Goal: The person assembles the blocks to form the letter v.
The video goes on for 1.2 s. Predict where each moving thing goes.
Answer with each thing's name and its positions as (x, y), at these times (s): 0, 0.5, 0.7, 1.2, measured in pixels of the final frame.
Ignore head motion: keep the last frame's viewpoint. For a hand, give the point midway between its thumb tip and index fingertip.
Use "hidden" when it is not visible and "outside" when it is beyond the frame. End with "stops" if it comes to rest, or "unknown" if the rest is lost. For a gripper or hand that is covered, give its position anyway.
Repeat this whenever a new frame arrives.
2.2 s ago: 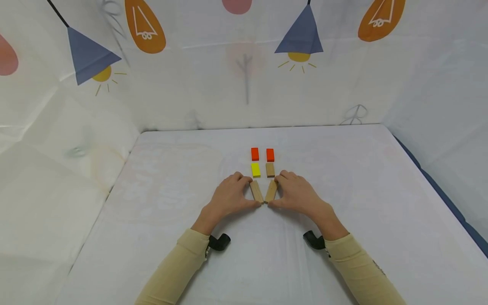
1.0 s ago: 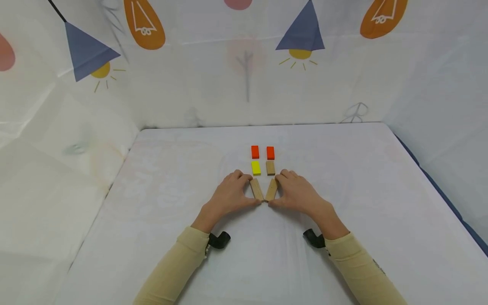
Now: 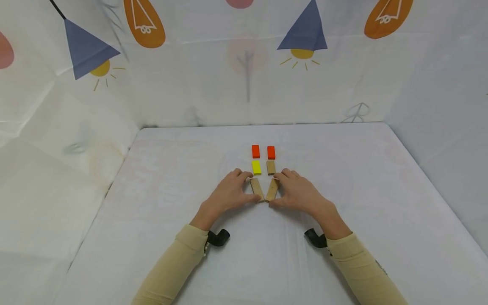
left hand: (257, 189) (254, 183) (252, 177) (250, 168)

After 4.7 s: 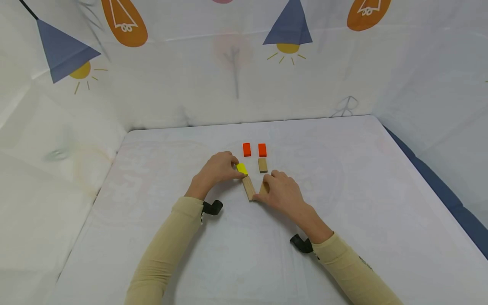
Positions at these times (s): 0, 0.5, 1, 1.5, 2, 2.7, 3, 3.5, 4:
left hand: (241, 172) (241, 171) (241, 170) (241, 171) (241, 172) (241, 172) (241, 170) (242, 156) (246, 149)

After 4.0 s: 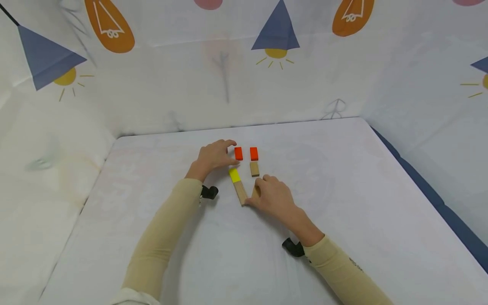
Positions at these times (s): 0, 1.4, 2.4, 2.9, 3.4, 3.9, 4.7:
small red block: (239, 153) (238, 154) (232, 155) (230, 157) (229, 159) stops
left hand: (237, 153) (236, 155) (230, 155) (228, 158) (227, 161) stops

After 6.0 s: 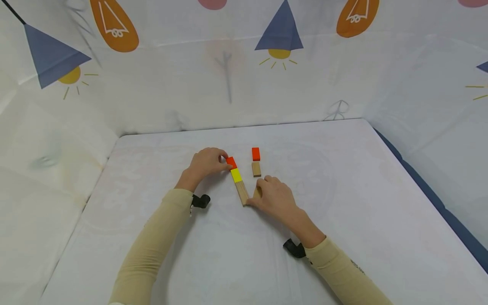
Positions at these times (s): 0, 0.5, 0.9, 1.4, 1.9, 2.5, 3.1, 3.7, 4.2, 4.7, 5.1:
left hand: (228, 163) (229, 164) (229, 164) (230, 164) (231, 165) (236, 175) (240, 179) (243, 187) (245, 193) stops

